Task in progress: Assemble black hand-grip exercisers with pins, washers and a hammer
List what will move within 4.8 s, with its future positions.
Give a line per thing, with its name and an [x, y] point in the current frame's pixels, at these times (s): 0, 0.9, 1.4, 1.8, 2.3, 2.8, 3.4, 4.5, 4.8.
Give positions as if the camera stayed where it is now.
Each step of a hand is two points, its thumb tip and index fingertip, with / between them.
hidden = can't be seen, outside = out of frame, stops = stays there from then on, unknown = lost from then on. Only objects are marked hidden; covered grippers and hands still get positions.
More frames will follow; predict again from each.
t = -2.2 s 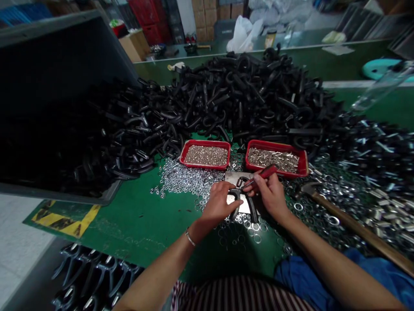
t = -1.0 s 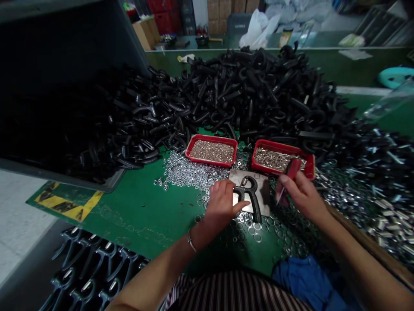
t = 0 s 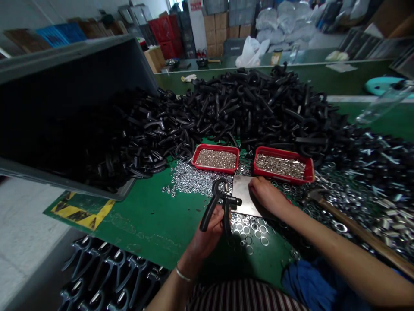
black hand-grip exerciser: [220, 201] [241, 206] [240, 207] [241, 204] [251, 196] stops
left hand: [225, 210]/[228, 212] [247, 217]/[250, 219] [246, 218]/[250, 221] [246, 213]/[248, 217] [247, 204]/[245, 203] [210, 159]/[209, 159] [210, 152]/[211, 153] [249, 195]/[249, 193] [248, 195]/[249, 192]
right hand: [255, 187]/[252, 188] [253, 200]/[252, 203] [252, 202]/[251, 205] [256, 205]/[247, 198] [294, 187]/[286, 179] [231, 161]/[232, 162] [221, 157]/[221, 158] [231, 160]/[230, 161] [256, 188]/[257, 190]

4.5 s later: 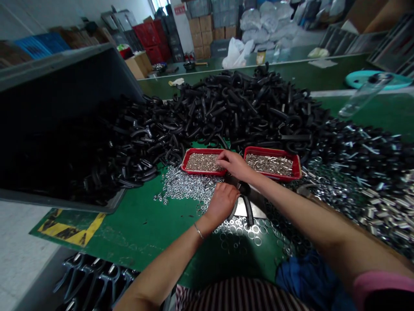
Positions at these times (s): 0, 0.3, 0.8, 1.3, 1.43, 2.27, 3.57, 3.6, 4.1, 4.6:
wooden-handled claw hammer: [330, 210] [330, 210] [330, 210] [330, 210] [330, 210] [333, 206] [292, 214] [293, 214] [292, 216] [271, 190]
left hand: [239, 196]/[239, 194] [237, 196]/[239, 193] [238, 198]/[239, 194] [235, 199]/[236, 194] [234, 199]/[235, 193] [196, 158]/[200, 157] [237, 179]/[239, 182] [237, 179]/[239, 182] [240, 185]/[240, 184] [239, 200]/[233, 193]
right hand: [218, 162]/[218, 163] [244, 188]/[246, 190] [241, 195]/[241, 196] [240, 197]/[241, 196] [242, 199]/[238, 196] [335, 218]/[337, 218] [274, 198]/[276, 208] [274, 198]/[276, 208] [274, 199]/[276, 211] [257, 186]/[260, 194]

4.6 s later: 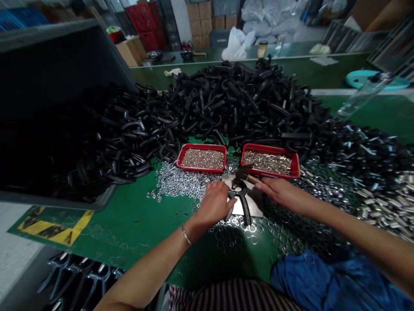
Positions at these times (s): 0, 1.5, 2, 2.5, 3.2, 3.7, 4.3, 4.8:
black hand-grip exerciser: [241, 198] [147, 227] stops
wooden-handled claw hammer: [272, 190] [337, 240] stops
small silver spring: hidden hidden hidden hidden [312, 170] [316, 171] [249, 200] [249, 192]
left hand: [237, 199]/[231, 192] [167, 190]/[168, 187] [181, 191]/[184, 187] [183, 191]/[182, 189] [236, 204]/[236, 201] [248, 202]/[246, 200] [250, 202]/[246, 199] [243, 203]/[247, 197]

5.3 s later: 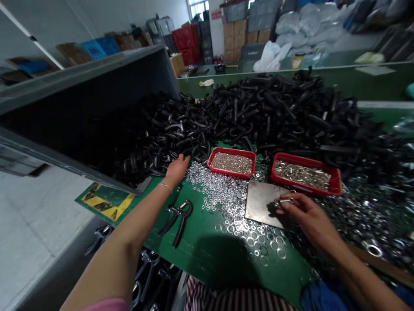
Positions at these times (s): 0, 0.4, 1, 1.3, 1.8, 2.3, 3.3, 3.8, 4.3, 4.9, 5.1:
black grip handle with adjuster slot: [183, 155] [257, 198] [263, 206] [262, 206] [269, 223] [260, 214] [267, 210] [262, 208] [269, 215] [273, 207] [274, 207]
small silver spring: [284, 200] [283, 186] [295, 207] [292, 208] [283, 210] [253, 189] [257, 193] [252, 187] [259, 189] [261, 189] [263, 190]
left hand: [182, 164]/[186, 159] [242, 194]/[238, 190] [268, 214]/[267, 197] [270, 212]/[264, 198] [282, 223]/[275, 209] [265, 195]/[262, 199] [271, 196]/[271, 198] [265, 187]/[262, 194] [272, 191]/[267, 197] [277, 190]/[275, 194] [275, 192]/[274, 197]
right hand: [285, 203]/[283, 198] [283, 185]/[285, 183] [298, 208]/[296, 204] [293, 208]/[293, 204] [284, 210]/[282, 207] [278, 193]/[275, 193] [276, 215]/[273, 206] [398, 206]/[391, 199] unknown

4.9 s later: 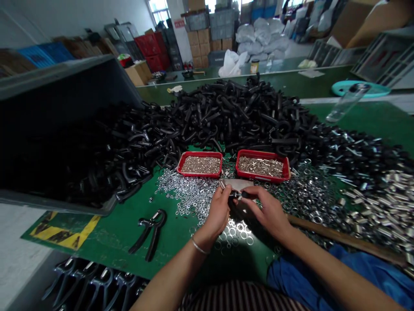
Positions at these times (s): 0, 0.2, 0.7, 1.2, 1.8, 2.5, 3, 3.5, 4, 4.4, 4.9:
wooden-handled claw hammer: [327, 231] [327, 231] [327, 231] [327, 231] [327, 231] [327, 231] [322, 228] [314, 220] [295, 209] [290, 205] [282, 203]
small silver spring: [223, 185] [225, 185] [235, 188] [232, 190] [231, 194] [245, 193] [247, 192] [247, 192] [247, 192] [249, 193] [253, 194]
left hand: [232, 184]/[234, 188] [232, 186]/[234, 190] [240, 189]/[237, 194] [236, 191]/[238, 192] [235, 194]/[236, 196] [247, 196]/[242, 195] unknown
right hand: [243, 200]/[244, 195] [247, 204]/[243, 199] [243, 193]/[243, 214] [241, 199]/[241, 216] [241, 202]/[239, 213] [256, 205]/[254, 202] [304, 227]/[303, 224] [299, 218]/[300, 217] [286, 211]/[286, 213] [278, 205]/[276, 206] [268, 199]/[267, 200]

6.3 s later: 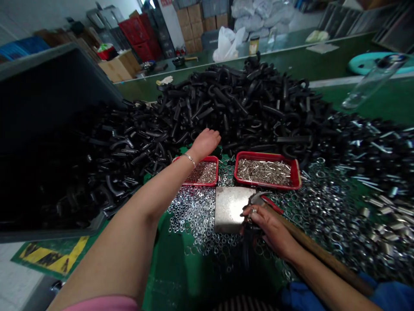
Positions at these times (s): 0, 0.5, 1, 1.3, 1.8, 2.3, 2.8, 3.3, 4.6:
wooden-handled claw hammer: [301, 238] [301, 238] [301, 238] [301, 238] [301, 238] [301, 238] [301, 238] [325, 246] hidden
black grip handle with adjuster slot: [247, 238] [255, 244] [255, 260] [253, 251] [248, 248] [245, 253] [243, 252] [229, 231] [229, 230]
black hooked grip handle: hidden [211, 214] [213, 229] [221, 237] [230, 228] [229, 231] [231, 239] [227, 208] [236, 210]
small silver spring: [253, 213] [255, 214] [249, 213] [245, 205] [245, 209] [247, 220] hidden hidden hidden
left hand: [215, 141]/[217, 142] [214, 232]/[206, 205] [219, 239]/[218, 217] [227, 216]/[231, 220] [237, 217]/[239, 221] [234, 232]/[233, 223] [244, 259]/[232, 238] [235, 217]/[234, 203] [240, 189]/[240, 191]
right hand: [251, 213]/[245, 214] [256, 217]/[251, 221] [248, 219]/[245, 224] [244, 212]/[248, 218] [243, 215]/[248, 221] [243, 231]/[245, 235] [241, 242]/[241, 238] [299, 226]/[292, 208] [273, 180]/[272, 179]

